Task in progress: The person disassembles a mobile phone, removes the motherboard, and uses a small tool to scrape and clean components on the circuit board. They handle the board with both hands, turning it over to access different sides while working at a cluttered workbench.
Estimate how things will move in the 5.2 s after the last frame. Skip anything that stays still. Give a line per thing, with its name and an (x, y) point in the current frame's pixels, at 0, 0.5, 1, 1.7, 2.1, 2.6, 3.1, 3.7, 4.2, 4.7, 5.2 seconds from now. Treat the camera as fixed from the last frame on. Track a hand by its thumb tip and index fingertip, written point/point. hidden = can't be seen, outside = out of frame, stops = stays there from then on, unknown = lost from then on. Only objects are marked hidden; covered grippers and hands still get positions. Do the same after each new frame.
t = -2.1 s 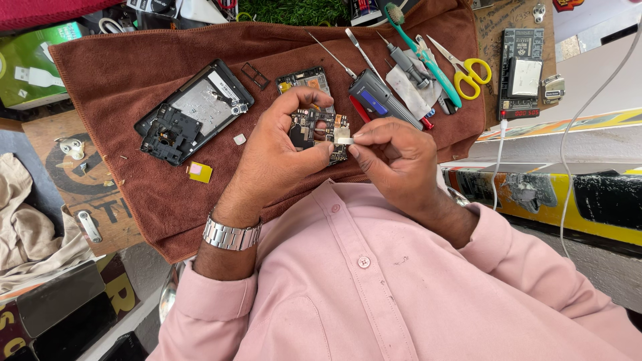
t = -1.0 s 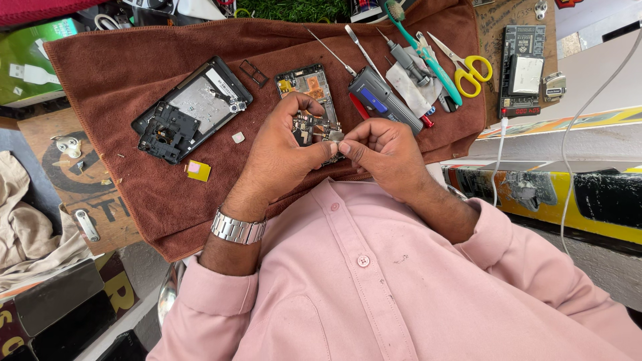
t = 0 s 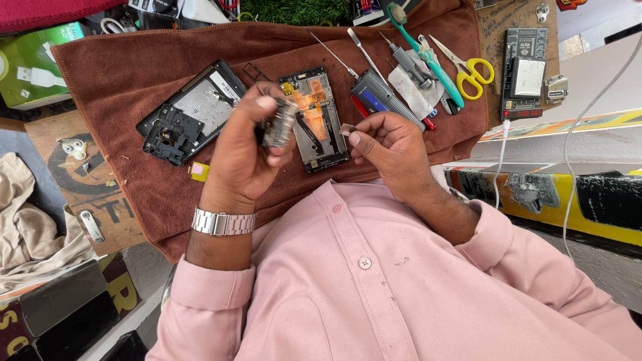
phone motherboard: (280, 123) (257, 111) (184, 80) (308, 114) (328, 129) (333, 134) (335, 126) (332, 113) (342, 114) (338, 148) (326, 112)
small flat metal blade: (347, 129) (343, 98) (350, 97) (366, 109) (357, 107) (367, 122) (372, 116) (370, 95) (362, 107) (355, 119) (384, 101)
left hand: (271, 99)/(277, 102) (251, 86)/(279, 123) (153, 64)/(186, 79) (313, 130)/(306, 128) (325, 132)/(303, 93) (328, 139)/(316, 77) (303, 145)/(331, 77) (322, 134)/(321, 130) (328, 140)/(335, 138) (333, 146)/(327, 88) (319, 118)/(320, 81)
right hand: (356, 136)/(355, 133) (348, 118)/(339, 107) (349, 115)/(342, 104) (372, 117)/(368, 109) (381, 116)/(364, 112) (377, 125)/(364, 130) (379, 123)/(369, 127) (384, 115)/(373, 110) (384, 114)/(366, 122) (367, 131)/(367, 131) (393, 116)/(385, 98)

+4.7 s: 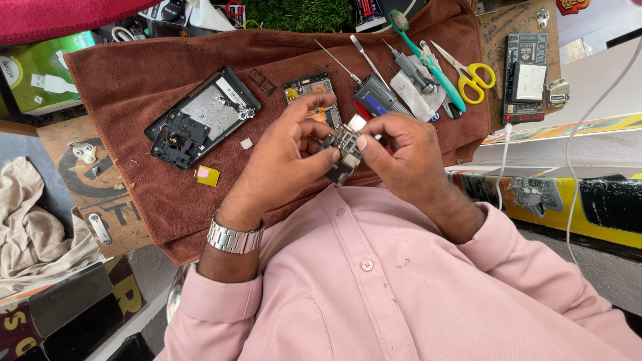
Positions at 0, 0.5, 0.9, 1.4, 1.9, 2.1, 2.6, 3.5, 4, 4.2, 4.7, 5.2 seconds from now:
phone motherboard: (341, 152) (329, 118) (337, 125) (337, 129) (339, 132) (339, 132) (344, 134) (346, 148) (349, 160) (351, 163) (350, 153) (342, 135)
small flat metal blade: (357, 124) (385, 107) (377, 123) (375, 125) (375, 129) (375, 129) (381, 135) (382, 148) (391, 167) (391, 171) (387, 161) (386, 147)
left hand: (336, 150)/(330, 95) (322, 124)/(323, 88) (346, 137)/(334, 107) (344, 139)/(333, 122) (347, 142)/(336, 125) (348, 143)/(338, 124) (349, 148)/(343, 124) (350, 159)/(348, 133) (349, 168)/(340, 140) (350, 171)/(339, 142) (348, 160)/(340, 129) (346, 147)/(332, 116)
right hand: (370, 136)/(369, 136) (395, 122)/(386, 104) (392, 127)/(384, 120) (385, 135)/(383, 124) (382, 135)/(382, 125) (383, 137)/(386, 128) (386, 143)/(387, 133) (386, 153)/(375, 150) (398, 174)/(386, 173) (398, 180)/(385, 179) (397, 169)/(383, 165) (392, 157)/(385, 149)

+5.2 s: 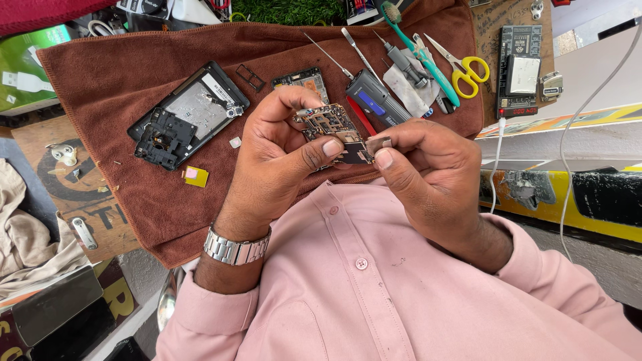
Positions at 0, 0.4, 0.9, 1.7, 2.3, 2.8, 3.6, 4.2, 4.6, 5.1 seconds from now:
phone motherboard: (333, 133) (334, 135) (334, 138) (322, 118) (329, 133) stops
small flat metal blade: (378, 145) (375, 151) (368, 152) (374, 128) (375, 127) (375, 131) (376, 134) (370, 139) (368, 143) (367, 143)
left hand: (337, 146)/(322, 114) (336, 144)/(328, 111) (334, 144)/(326, 118) (325, 124)/(299, 80) (331, 133)/(329, 106) (325, 123)/(331, 106) (325, 119)/(333, 107) stops
right hand: (385, 155)/(377, 147) (379, 159)/(375, 152) (377, 161)/(366, 158) (379, 140)/(371, 132) (381, 138)/(372, 130) (377, 140)/(371, 133) (379, 145)/(372, 138) (373, 148)/(366, 141) (371, 151)/(360, 146) (371, 151)/(360, 149)

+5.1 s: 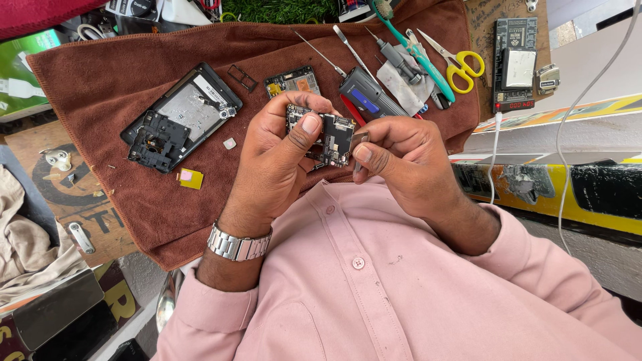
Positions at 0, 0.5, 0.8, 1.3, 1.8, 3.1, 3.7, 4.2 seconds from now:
phone motherboard: (320, 134) (316, 132) (319, 133) (321, 132) (303, 117) (328, 130) (334, 134) (329, 134)
small flat metal blade: (359, 142) (359, 139) (363, 140) (360, 138) (373, 113) (369, 119) (375, 118) (375, 114)
left hand: (312, 118)/(321, 108) (307, 113)/(317, 103) (308, 114)/(319, 103) (308, 111)/(320, 100) (295, 99)/(292, 85) (336, 136)/(343, 99) (342, 140)/(348, 100) (338, 138)/(341, 91)
right hand: (363, 151)/(353, 148) (365, 149)/(354, 142) (366, 148)/(358, 142) (365, 147)/(357, 138) (382, 126)/(376, 113) (371, 124)/(379, 97) (375, 123)/(378, 100) (373, 126)/(373, 104)

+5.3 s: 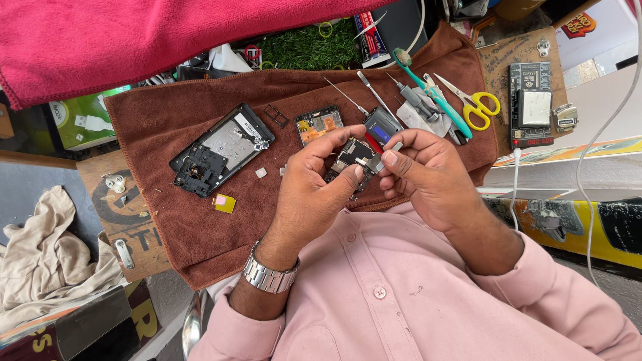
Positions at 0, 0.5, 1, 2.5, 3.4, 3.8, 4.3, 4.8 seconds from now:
phone motherboard: (352, 165) (353, 167) (352, 169) (367, 199) (360, 187) stops
small flat metal blade: (386, 156) (384, 159) (388, 157) (382, 176) (385, 165) (389, 165) stops
left hand: (359, 169)/(363, 131) (358, 170)/(363, 132) (357, 174)/(367, 136) (378, 211)/(371, 174) (365, 189)/(367, 156) (362, 188)/(366, 155) (365, 191)/(374, 155) (365, 193)/(374, 157)
right hand: (391, 155)/(389, 149) (391, 156)/(387, 153) (390, 159)/(386, 154) (387, 169)/(381, 167) (389, 163)/(387, 156) (390, 165)/(391, 155) (395, 160)/(397, 155) (393, 162)/(399, 155)

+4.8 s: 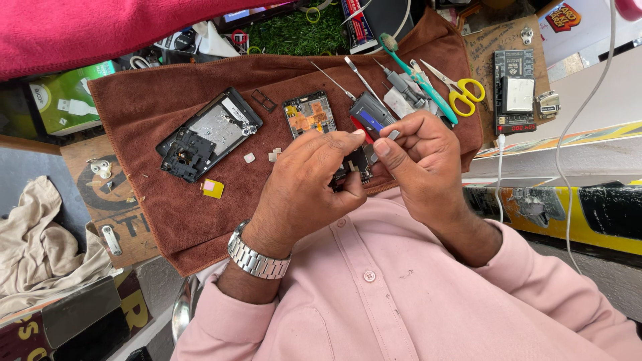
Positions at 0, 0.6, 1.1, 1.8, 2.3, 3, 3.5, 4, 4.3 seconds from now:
phone motherboard: (351, 166) (352, 166) (351, 169) (344, 156) (342, 156) (341, 157) (328, 154) (270, 135) (186, 122)
small flat metal blade: (382, 145) (382, 144) (383, 146) (380, 140) (380, 137) (380, 131) (370, 141) (366, 151) (336, 134)
thin motherboard shield cover: hidden hidden hidden (354, 148) (358, 148) (355, 152) (343, 160) (338, 168) (314, 151)
left hand: (354, 173)/(362, 134) (352, 175)/(364, 135) (353, 175)/(364, 138) (350, 167)/(349, 138) (350, 157)/(353, 131) (353, 170)/(356, 116) (317, 149)/(354, 135) (237, 114)/(281, 106) (107, 119)/(183, 79)
right hand: (383, 143)/(388, 135) (382, 141)/(388, 137) (384, 142)/(389, 137) (391, 133)/(380, 129) (374, 151)/(375, 140) (362, 159)/(366, 149) (347, 168)/(352, 160) (346, 175)/(351, 170) (324, 159)/(326, 152)

